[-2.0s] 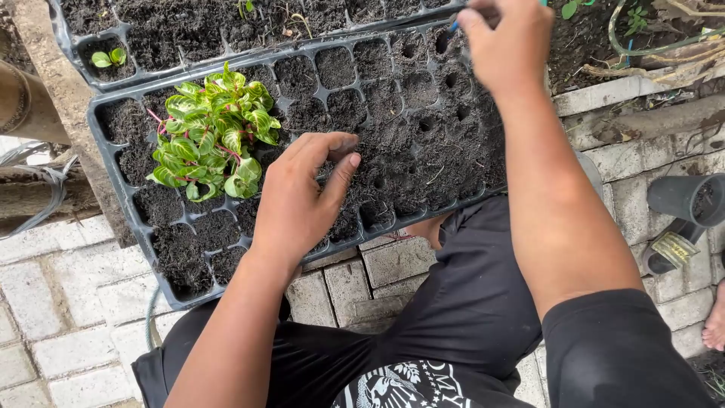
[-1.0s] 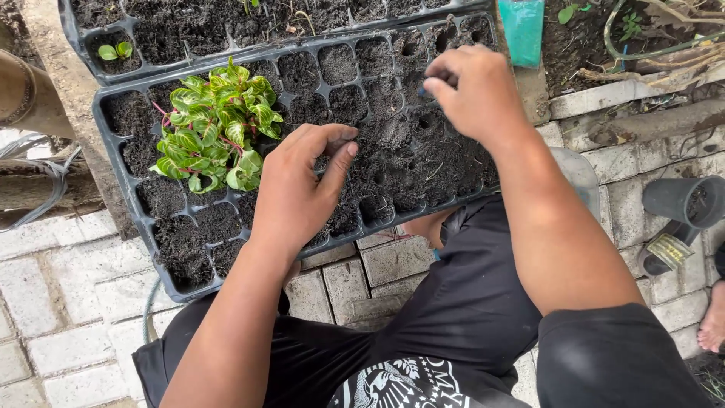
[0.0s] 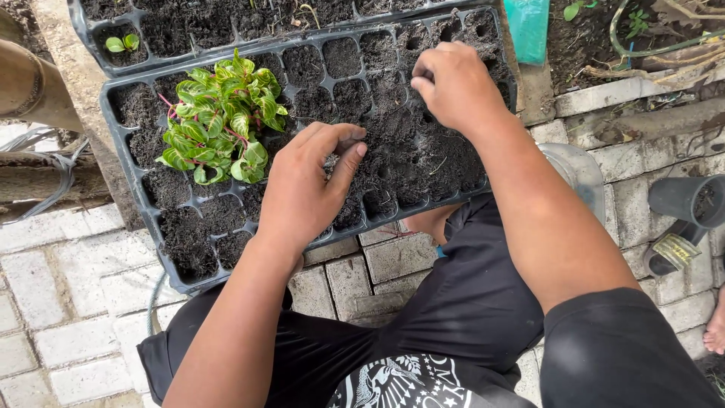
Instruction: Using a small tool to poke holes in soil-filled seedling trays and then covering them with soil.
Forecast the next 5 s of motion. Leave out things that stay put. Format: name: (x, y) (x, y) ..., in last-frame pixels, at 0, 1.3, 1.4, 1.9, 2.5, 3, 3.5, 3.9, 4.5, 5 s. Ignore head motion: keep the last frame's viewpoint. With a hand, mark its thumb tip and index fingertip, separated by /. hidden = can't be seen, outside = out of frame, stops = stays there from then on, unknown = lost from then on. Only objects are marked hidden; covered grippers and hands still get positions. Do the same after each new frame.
small blue poking tool: hidden (406, 82) (393, 83) hidden hidden (388, 88) (408, 94) (428, 101) hidden hidden
left hand: (358, 153)/(359, 136) (358, 156)/(357, 140) (355, 156)/(356, 140) (353, 156)/(354, 139) (354, 157)/(355, 141) (357, 158)/(358, 140) (358, 148)/(356, 130) (370, 156)/(370, 131) (370, 164)/(367, 135) (368, 165)/(367, 136)
right hand: (420, 81)/(423, 79) (414, 81)/(413, 72) (400, 82)/(399, 76) (398, 86)/(397, 80) (392, 94)/(391, 91) (393, 79)/(395, 80) (392, 91)/(392, 89) (441, 103)/(438, 96) (405, 123)/(404, 120) (403, 116)/(401, 115)

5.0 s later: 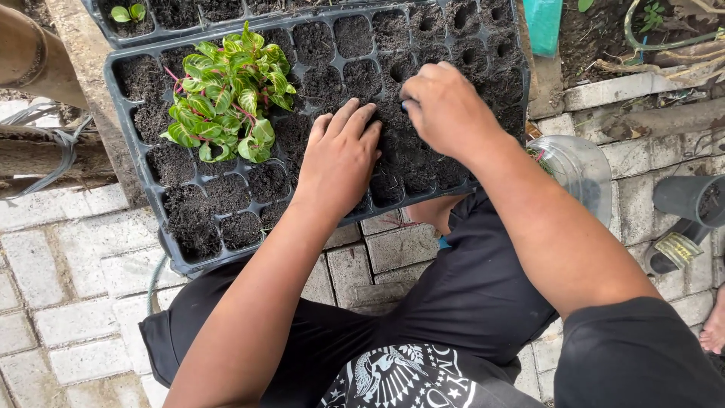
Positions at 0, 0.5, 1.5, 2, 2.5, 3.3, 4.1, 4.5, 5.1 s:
small blue poking tool: hidden (406, 108) (403, 105) (402, 103) (424, 140) hidden (422, 145) (419, 145) (415, 144)
left hand: (373, 152)/(374, 121) (381, 156)/(381, 120) (393, 163)/(388, 126) (392, 164)/(388, 129) (391, 155)/(390, 124) (378, 162)/(377, 137) stops
right hand: (411, 103)/(409, 101) (414, 106)/(415, 104) (402, 110)/(403, 109) (409, 99)/(408, 96) (435, 140)/(428, 131) (415, 155)/(413, 151) (437, 149)/(431, 143) (415, 149)/(409, 147) (422, 143)/(429, 148)

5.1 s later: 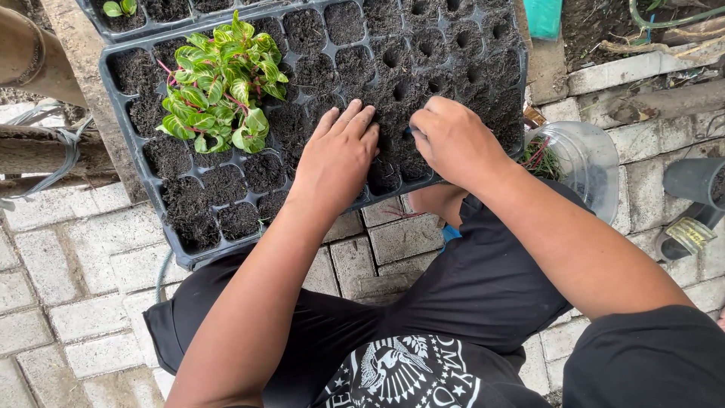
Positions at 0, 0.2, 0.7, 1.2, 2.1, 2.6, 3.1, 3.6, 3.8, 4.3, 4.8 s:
small blue poking tool: (412, 131) (418, 124) (434, 104) (451, 81) (442, 85) (393, 9) (379, 9) (385, 13) (383, 13) (385, 19) outside
left hand: (375, 152)/(373, 126) (375, 152)/(374, 125) (374, 152)/(375, 125) (398, 164)/(404, 120) (424, 156)/(395, 139) (415, 154)/(398, 126) (361, 44)/(359, 27) (374, 48)/(360, 31) (377, 42)/(360, 31) (384, 40)/(365, 32) (343, 33)/(352, 22)
right hand: (419, 130)/(426, 135) (415, 133)/(419, 141) (411, 131)/(412, 133) (464, 90)/(464, 75) (456, 91)/(453, 79) (404, 8)/outside (390, 7)/(388, 0) (397, 9)/(394, 3) (394, 14)/(392, 4) (397, 14)/(396, 6) outside

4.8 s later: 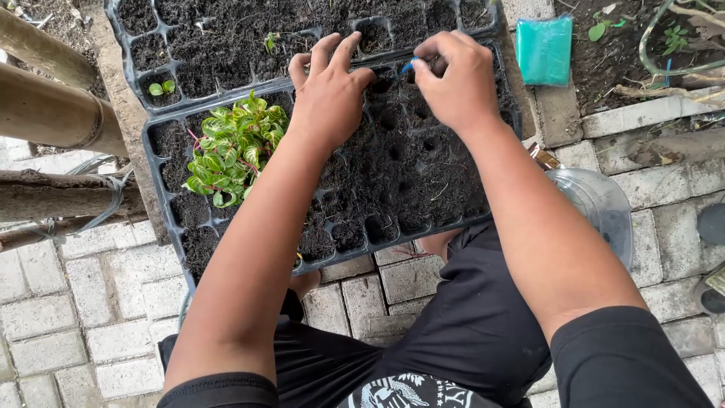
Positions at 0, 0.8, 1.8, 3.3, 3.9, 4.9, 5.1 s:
small blue poking tool: (409, 66) (398, 97) (353, 125) (392, 91) (349, 88) (347, 98) (349, 94)
left hand: (357, 92)/(365, 82) (343, 139)/(332, 137) (341, 144)/(339, 129) (357, 136)/(350, 135) (352, 131)/(346, 130) (325, 127)/(321, 101) (327, 127)/(323, 101)
right hand: (423, 63)/(421, 56) (408, 93)/(405, 84) (362, 127)/(357, 120) (407, 88)/(400, 80) (360, 86)/(352, 82) (357, 99)/(352, 94) (344, 91)/(341, 88)

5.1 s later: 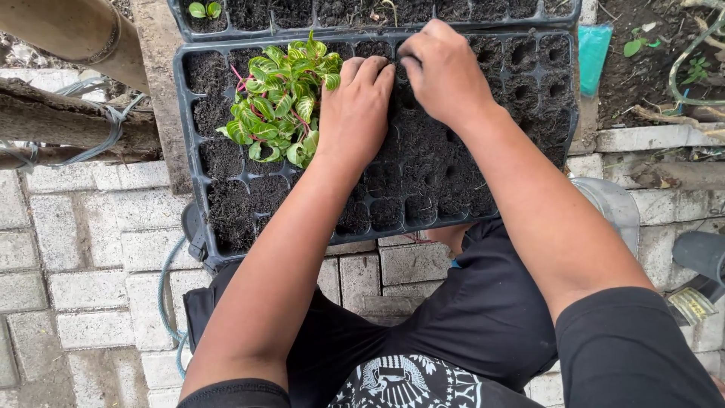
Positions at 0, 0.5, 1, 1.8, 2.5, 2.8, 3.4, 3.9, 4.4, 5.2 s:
small blue poking tool: (416, 63) (430, 52) (446, 39) (592, 55) (561, 69) (533, 105) (558, 214) (590, 269) (541, 231) (474, 204)
left hand: (382, 95)/(385, 66) (385, 95)/(384, 65) (386, 91)/(391, 58) (429, 65)/(391, 69) (400, 135)/(386, 135) (422, 186)/(397, 194) (357, 281)/(354, 271) (374, 331)/(372, 319) (358, 340)/(358, 326) (396, 266)/(394, 252)
right hand: (410, 59)/(408, 55) (416, 64)/(411, 59) (463, 31)/(453, 19) (608, 59)/(619, 45) (577, 72)/(585, 55) (551, 110)/(548, 92) (588, 221)/(582, 205) (621, 284)/(621, 267) (559, 243)/(562, 224) (490, 207)/(486, 194)

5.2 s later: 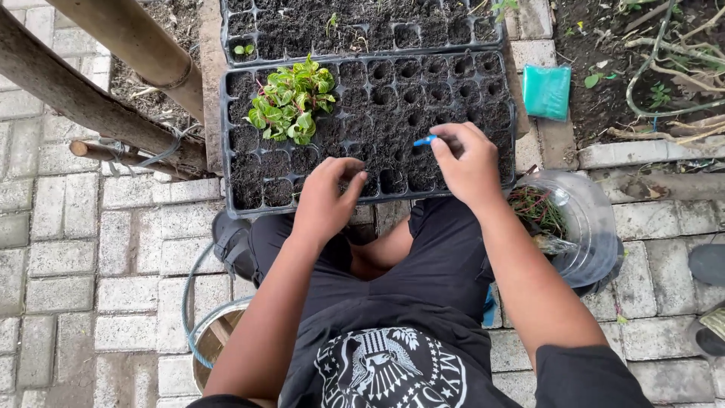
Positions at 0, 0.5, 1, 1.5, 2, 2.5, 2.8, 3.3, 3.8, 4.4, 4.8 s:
small blue poking tool: (425, 141) (397, 122) (399, 123) (400, 123) (399, 122) (398, 122) (418, 120) (456, 117) (455, 120) (404, 143) (400, 145)
left hand: (363, 176)/(363, 169) (387, 154)/(386, 130) (390, 152)/(388, 127) (389, 149)/(386, 124) (389, 148)/(385, 124) (388, 148)/(385, 124) (388, 149)/(385, 125) (409, 141)/(396, 129) (406, 140)/(397, 126) (373, 145)/(372, 140) (379, 158)/(380, 148)
right hand: (436, 141)/(432, 132) (401, 120)/(396, 118) (396, 121)/(394, 119) (403, 123)/(402, 120) (397, 119)/(396, 116) (401, 120)/(401, 117) (402, 119)/(401, 119) (468, 117)/(465, 108) (466, 122)/(467, 117) (405, 147)/(403, 139) (403, 149)/(401, 143)

